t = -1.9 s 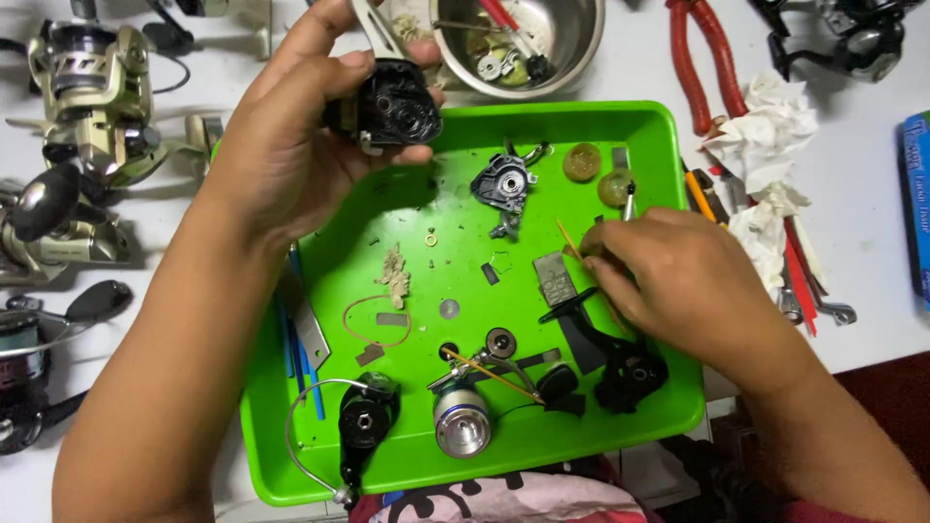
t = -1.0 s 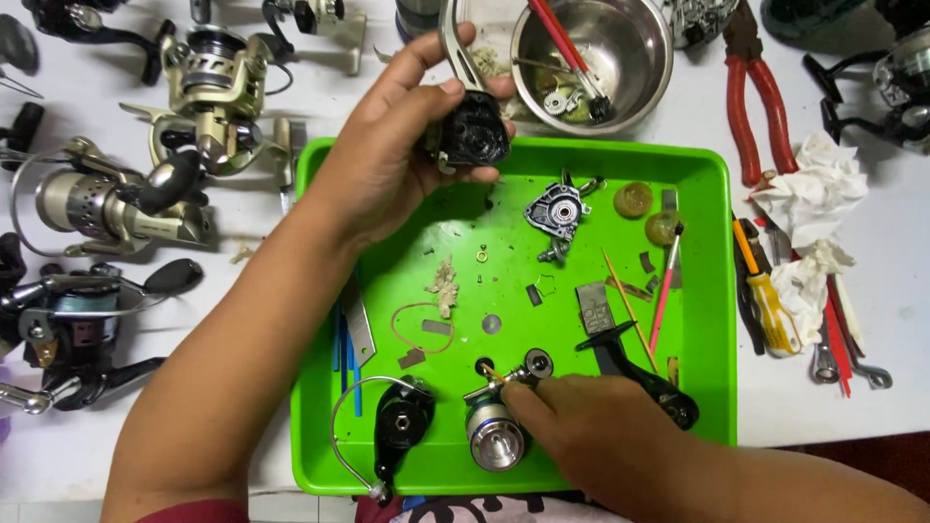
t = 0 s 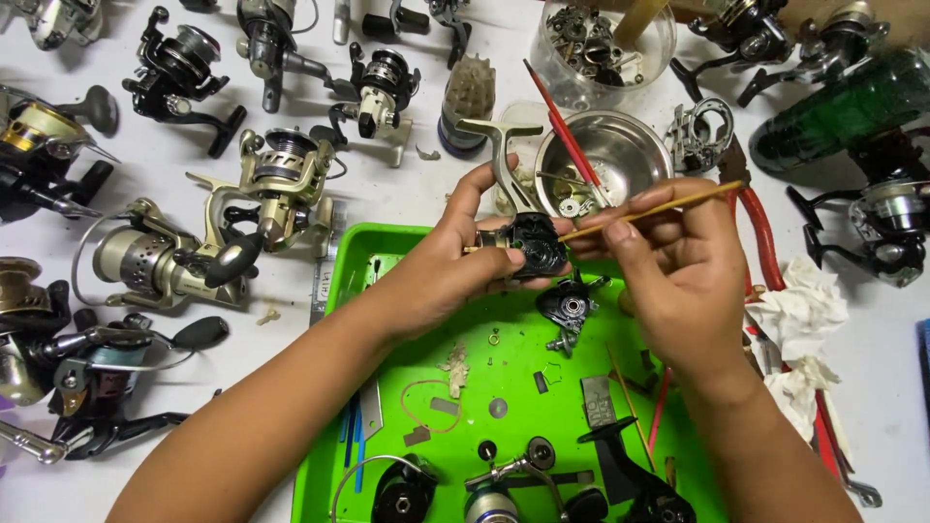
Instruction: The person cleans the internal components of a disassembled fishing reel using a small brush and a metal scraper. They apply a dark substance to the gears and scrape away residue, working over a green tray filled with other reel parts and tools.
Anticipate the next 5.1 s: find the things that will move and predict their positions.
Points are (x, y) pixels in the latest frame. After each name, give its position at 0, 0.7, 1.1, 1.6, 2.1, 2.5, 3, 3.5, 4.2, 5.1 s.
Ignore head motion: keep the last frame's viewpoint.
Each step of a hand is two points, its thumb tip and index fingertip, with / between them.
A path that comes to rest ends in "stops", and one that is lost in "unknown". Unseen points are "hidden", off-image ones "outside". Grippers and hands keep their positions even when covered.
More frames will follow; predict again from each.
open fishing reel body with silver foot: (529, 232) (535, 236) (533, 235) (537, 238) (538, 243) (534, 240) (536, 243) (538, 245) stops
thin wooden stick: (652, 211) (626, 245) (624, 248) (629, 247) (665, 243) (636, 248) (626, 256) (623, 258) (621, 261) (608, 271)
left hand: (521, 255)/(518, 166) (530, 259)/(519, 165) (526, 255)/(518, 168) (526, 255)/(525, 175) (522, 256)/(524, 177) (521, 254)/(525, 169) (522, 257)/(526, 175) (524, 259)/(523, 174) (527, 267)/(535, 171) (528, 276)/(543, 177)
right hand: (612, 226)/(635, 208) (594, 244)/(602, 235) (587, 247)/(609, 239) (593, 248)/(609, 243) (618, 239)/(651, 236) (598, 255)/(617, 243) (588, 257)/(605, 250) (585, 257)/(601, 251) (582, 266)/(602, 255) (568, 275)/(573, 265)

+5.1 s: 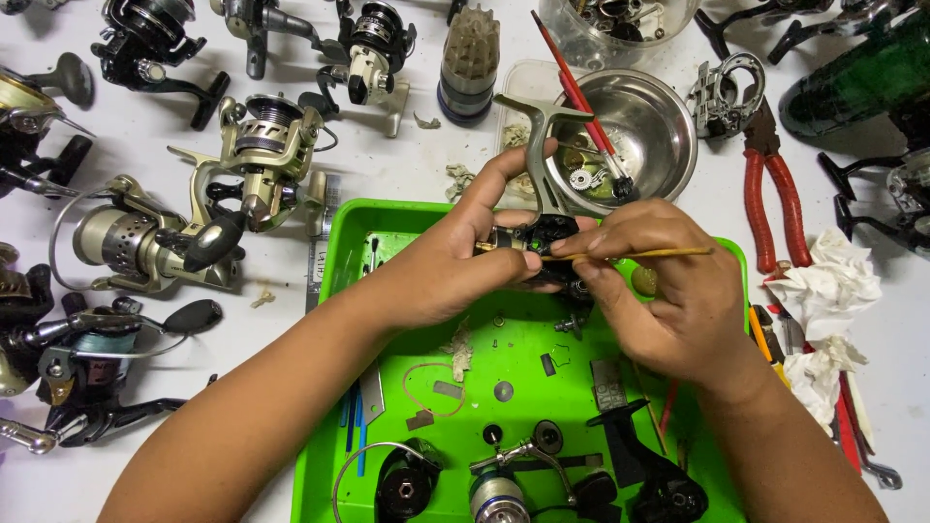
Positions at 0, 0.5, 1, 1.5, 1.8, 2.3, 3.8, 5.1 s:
open fishing reel body with silver foot: (551, 232) (551, 230) (547, 224) (533, 208) (534, 211) (420, 106) stops
thin wooden stick: (628, 254) (644, 254) (661, 241) (660, 241) (651, 237) (622, 173) (544, 103) (542, 62)
left hand: (537, 260)/(555, 149) (535, 256)/(552, 146) (530, 246)/(538, 144) (521, 226)/(520, 126) (524, 229)/(523, 125) (415, 119)/(362, 52) (416, 125)/(362, 42) (417, 123)/(362, 43)
right hand: (582, 259)/(588, 248) (596, 262)/(612, 251) (619, 241)/(629, 236) (614, 234)/(637, 231) (601, 235)/(628, 227) (577, 189)/(575, 176) (512, 146)/(510, 141) (515, 99)/(537, 96)

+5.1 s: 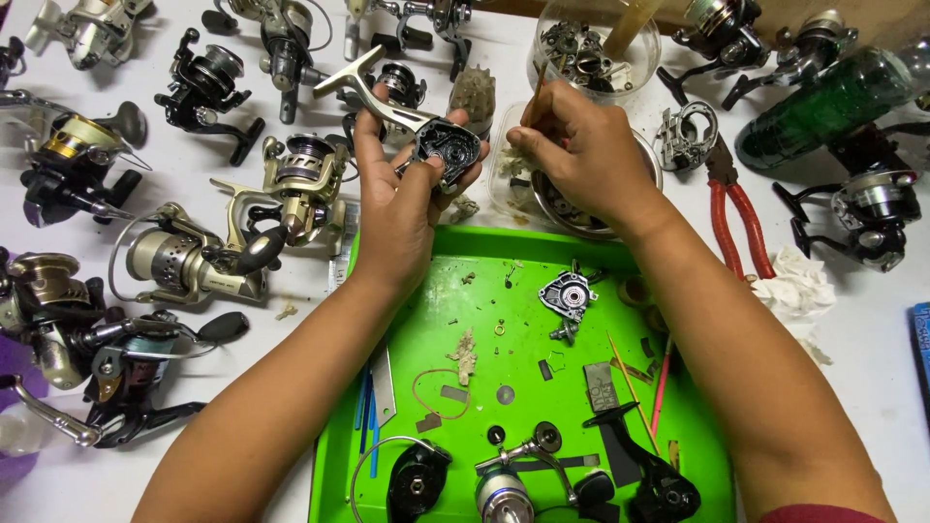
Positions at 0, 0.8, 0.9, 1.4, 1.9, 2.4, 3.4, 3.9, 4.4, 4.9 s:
open fishing reel body with silver foot: (437, 141) (439, 141) (438, 141) (439, 143) (440, 143) (442, 145) (508, 196) stops
thin wooden stick: (532, 108) (536, 98) (536, 98) (535, 109) (540, 110) (539, 109) (625, 165) (608, 185) (617, 186) (620, 188)
left hand: (433, 155)/(390, 93) (434, 158)/(388, 93) (434, 158)/(388, 94) (436, 159)/(390, 94) (437, 161)/(392, 95) (438, 160)/(392, 94) (506, 216)/(474, 135) (507, 217)/(481, 131) (508, 220)/(469, 132) (496, 214)/(468, 130)
right hand: (511, 137)/(529, 134) (508, 127)/(539, 130) (508, 127)/(535, 129) (508, 136)/(517, 125) (512, 137)/(522, 133) (509, 139)/(521, 132) (579, 181)/(576, 166) (562, 197)/(560, 183) (568, 202)/(568, 191) (571, 203)/(570, 195)

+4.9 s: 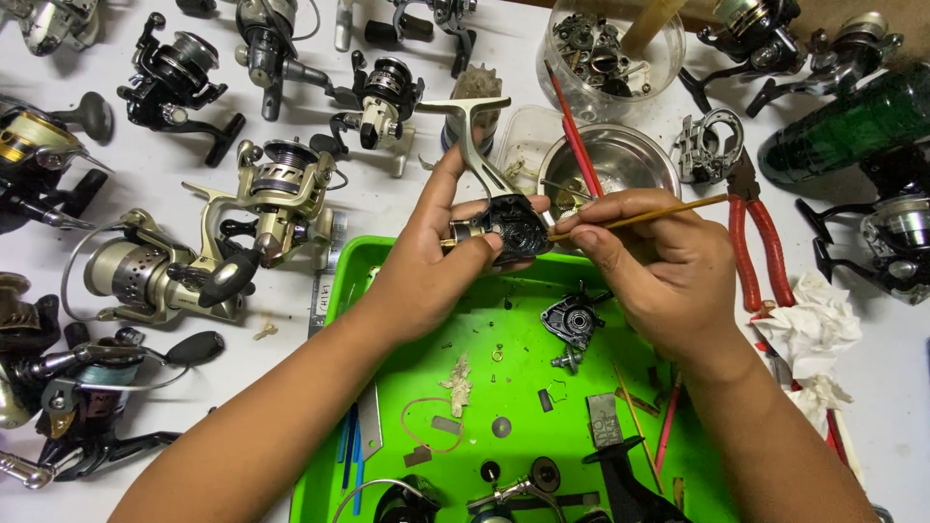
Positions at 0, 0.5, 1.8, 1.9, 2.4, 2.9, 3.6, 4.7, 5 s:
thin wooden stick: (639, 218) (637, 240) (643, 233) (646, 235) (642, 247) (676, 234) (646, 245) (593, 275) (602, 267)
left hand: (497, 238)/(467, 140) (492, 238)/(483, 134) (494, 245)/(489, 134) (491, 244)/(489, 133) (493, 244)/(489, 134) (504, 245)/(494, 138) (486, 216)/(484, 132) stops
right hand: (583, 232)/(582, 222) (576, 249)/(580, 234) (582, 244)/(585, 232) (582, 245)/(583, 232) (577, 255)/(585, 240) (605, 243)/(619, 226) (579, 252)/(593, 243) (545, 275)/(543, 260) (556, 265)/(553, 259)

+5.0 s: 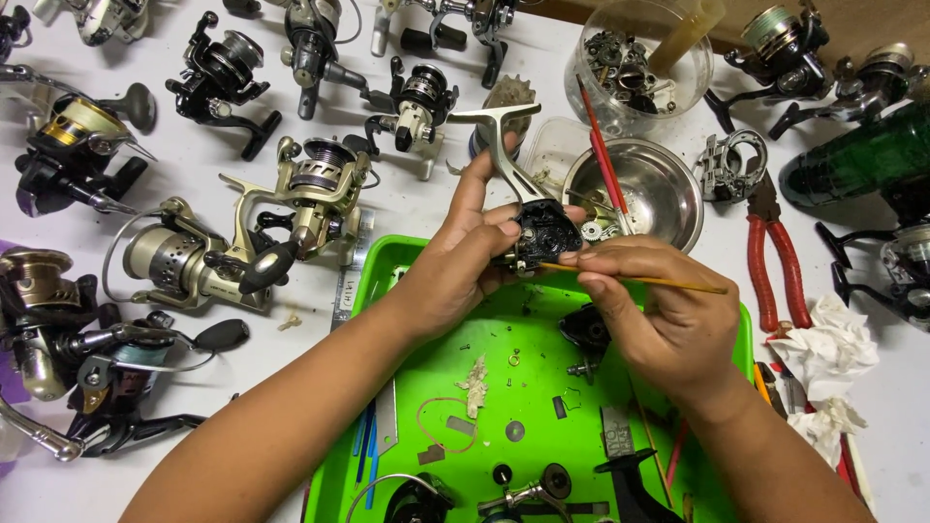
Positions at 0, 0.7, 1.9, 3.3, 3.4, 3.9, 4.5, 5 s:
open fishing reel body with silver foot: (541, 222) (543, 225) (544, 227) (550, 269) (551, 272) (563, 278) (563, 277) (571, 279)
thin wooden stick: (632, 278) (631, 276) (622, 276) (656, 267) (653, 270) (663, 272) (688, 245) (710, 232)
left hand: (518, 221)/(515, 145) (519, 225)/(510, 147) (518, 227)/(500, 156) (531, 241)/(563, 185) (533, 240)/(567, 186) (548, 241)/(573, 194) (538, 300)/(568, 195) (541, 305)/(578, 193)
right hand: (587, 273)/(583, 267) (588, 273)/(586, 266) (578, 274)/(577, 265) (614, 266)/(611, 246) (608, 266)/(604, 245) (617, 271)/(619, 248) (646, 250)/(641, 224) (660, 241)/(644, 222)

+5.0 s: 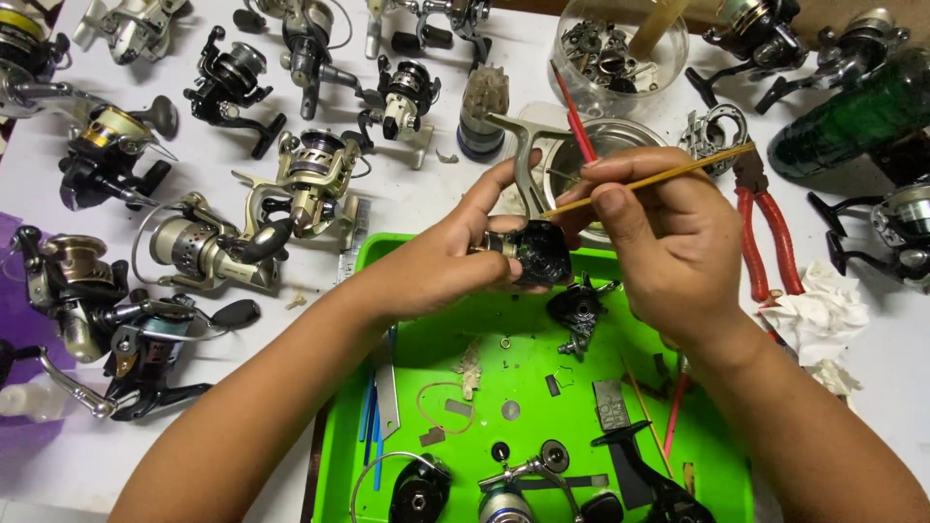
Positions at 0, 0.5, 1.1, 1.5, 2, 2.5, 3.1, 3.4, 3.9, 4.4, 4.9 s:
thin wooden stick: (648, 180) (651, 194) (617, 211) (618, 216) (618, 221) (621, 219) (628, 218) (624, 219) (625, 221) (627, 221) (634, 225)
left hand: (511, 266)/(542, 162) (507, 254)/(525, 161) (504, 264)/(521, 173) (505, 263)/(511, 171) (503, 267)/(521, 175) (504, 260)/(523, 173) (508, 255)/(528, 170) (510, 259)/(523, 175) (504, 259)/(522, 170) (501, 263)/(525, 174) (499, 269)/(532, 174)
right hand: (603, 192)/(591, 178) (611, 198)/(597, 189) (582, 212)/(570, 208) (585, 214)/(571, 211) (582, 220)/(572, 217) (585, 218)/(577, 217) (594, 218)/(589, 216) (589, 218)/(585, 217) (589, 218)/(586, 215) (592, 220)/(589, 218) (599, 224)/(590, 221)

